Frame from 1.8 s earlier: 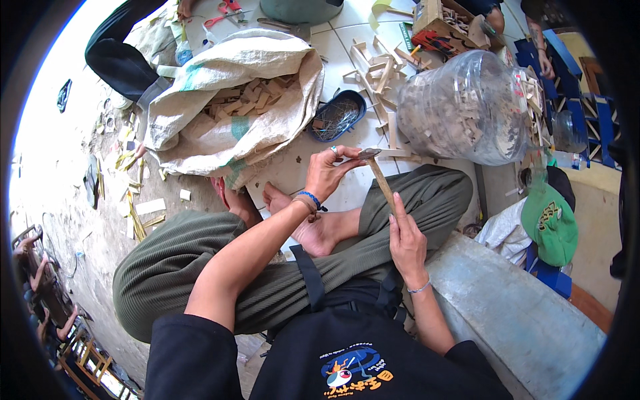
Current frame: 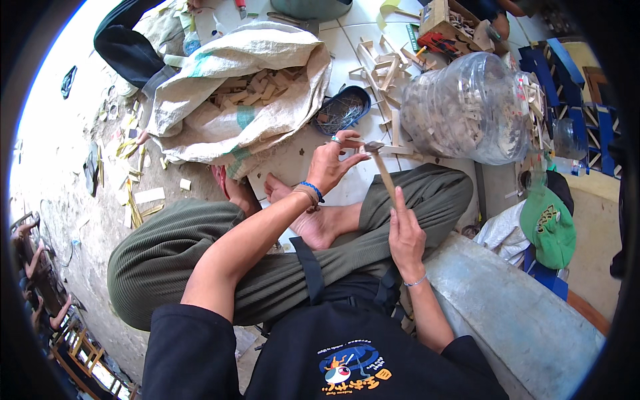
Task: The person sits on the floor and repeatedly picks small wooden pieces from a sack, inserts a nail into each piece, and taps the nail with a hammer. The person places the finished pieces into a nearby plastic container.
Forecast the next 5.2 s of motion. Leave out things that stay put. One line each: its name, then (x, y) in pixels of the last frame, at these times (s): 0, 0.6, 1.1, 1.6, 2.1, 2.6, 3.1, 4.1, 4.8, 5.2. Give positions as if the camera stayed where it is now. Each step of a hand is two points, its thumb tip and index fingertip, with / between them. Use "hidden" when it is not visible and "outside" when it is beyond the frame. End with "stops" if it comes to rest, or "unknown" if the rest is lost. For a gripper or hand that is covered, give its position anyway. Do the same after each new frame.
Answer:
wooden-handled hammer: (384, 175) (382, 176) (398, 170) (413, 180) (385, 175) (414, 250) (409, 242) stops
long wooden strip with end blocks: (388, 149) (388, 150) (376, 149) (379, 150) (389, 150) (382, 136) (464, 152) (495, 213) (407, 137) (354, 127)
left hand: (367, 158)/(356, 136) (362, 157)/(359, 137) (363, 158)/(356, 135) (363, 157)/(356, 135) (363, 157)/(356, 135) (385, 111)/(384, 104) (446, 139)/(451, 124) (469, 225)/(521, 195) (449, 54)/(434, 95) (284, 133)/(292, 98)
right hand: (393, 213)/(400, 186) (394, 214)/(398, 188) (398, 209)/(411, 185) (403, 212)/(417, 190) (397, 213)/(404, 188) (404, 272)/(420, 260) (445, 224)/(457, 204) (482, 223)/(515, 197) (432, 157)/(431, 133) (372, 154)/(366, 149)

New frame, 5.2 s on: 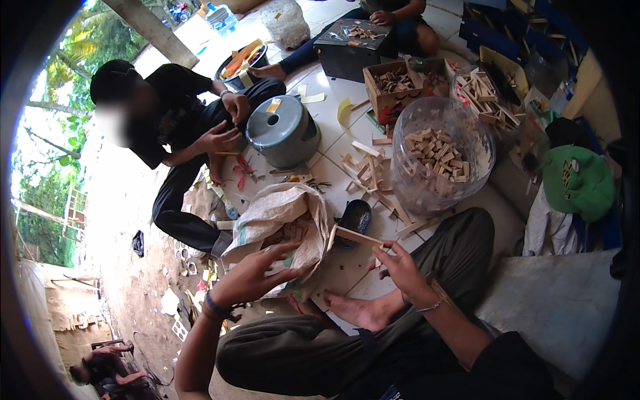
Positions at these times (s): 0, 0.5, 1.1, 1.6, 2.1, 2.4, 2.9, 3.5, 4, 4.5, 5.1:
long wooden strip with end blocks: (357, 238) (364, 183) hidden hidden hidden hidden hidden hidden hidden hidden hidden
wooden strip with end block: hidden hidden hidden hidden hidden (305, 206) (296, 216) (287, 269) (275, 266) (207, 331) (349, 276)
small flat wooden block: hidden hidden hidden hidden hidden hidden hidden hidden (286, 231) (323, 279) (374, 255)
left hand: (295, 273)/(297, 247) (280, 266)/(281, 257) (258, 220)/(257, 217) (278, 233)/(280, 225) (289, 230)/(288, 217) (303, 227)/(298, 215) (294, 225)/(297, 215) (287, 274)/(286, 264) (278, 268)/(279, 255) (257, 324)/(243, 308) (358, 271)/(354, 269)
right hand: (377, 250)/(376, 247) (367, 189)/(361, 190) (288, 219)/(284, 200) (303, 215)/(291, 203) (326, 196)/(322, 184) (316, 202)/(315, 191) (301, 215)/(297, 209) (294, 237)/(287, 234) (292, 233)/(291, 224) (328, 277)/(322, 271) (373, 255)/(378, 251)

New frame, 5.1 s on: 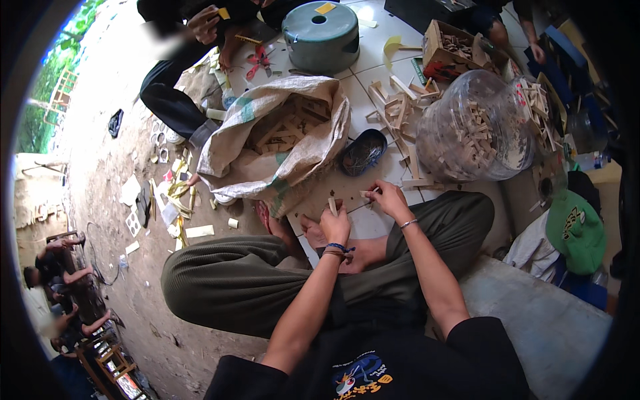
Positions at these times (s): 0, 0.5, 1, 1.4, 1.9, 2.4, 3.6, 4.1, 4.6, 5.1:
wooden strip with end block: (333, 206) (367, 211) (367, 209) (366, 207) (358, 201) (377, 201) (389, 219) stops
small flat wooden block: (366, 194) (374, 195) (378, 196) (379, 195) (374, 195) (399, 188) (406, 200) stops
left hand: (344, 205)/(340, 201) (372, 214)/(364, 205) (372, 211)/(364, 206) (373, 209)/(364, 206) (369, 196)/(365, 193) (393, 201)/(394, 177) (375, 209)/(401, 189) (379, 212)/(397, 194) (382, 209)/(396, 195) (386, 213)/(400, 195)
right hand: (366, 193)/(371, 192) (372, 194)/(384, 194) (374, 196)/(386, 199) (371, 197)/(386, 198) (373, 190)/(380, 191) (406, 190)/(401, 184) (407, 204)/(407, 197) (406, 205)/(406, 202) stops

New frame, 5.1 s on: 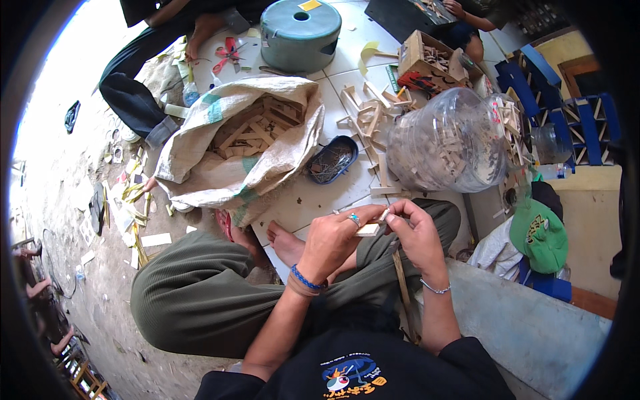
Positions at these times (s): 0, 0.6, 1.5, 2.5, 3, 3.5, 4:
wooden-handled hammer: (401, 280) (401, 280) (371, 244) (359, 219) (327, 253) (306, 287) (324, 268)
wooden strip with end block: (368, 229) (373, 228) (305, 196) (274, 206) (270, 231) (281, 263) (307, 245)
small flat wooden block: (384, 215) (388, 218) (325, 178) (284, 175) (291, 204) (287, 246) (315, 234)
left hand: (364, 226)/(380, 208) (373, 230)/(384, 213) (322, 190)/(324, 173) (278, 201)/(276, 169) (267, 235)/(286, 195) (264, 268)/(287, 238) (291, 248)/(314, 228)
right hand: (388, 216)/(385, 216) (395, 216)/(391, 217) (380, 269)/(390, 260) (373, 236)/(368, 206) (348, 280)/(346, 267) (315, 302)/(313, 289) (333, 283)/(331, 274)

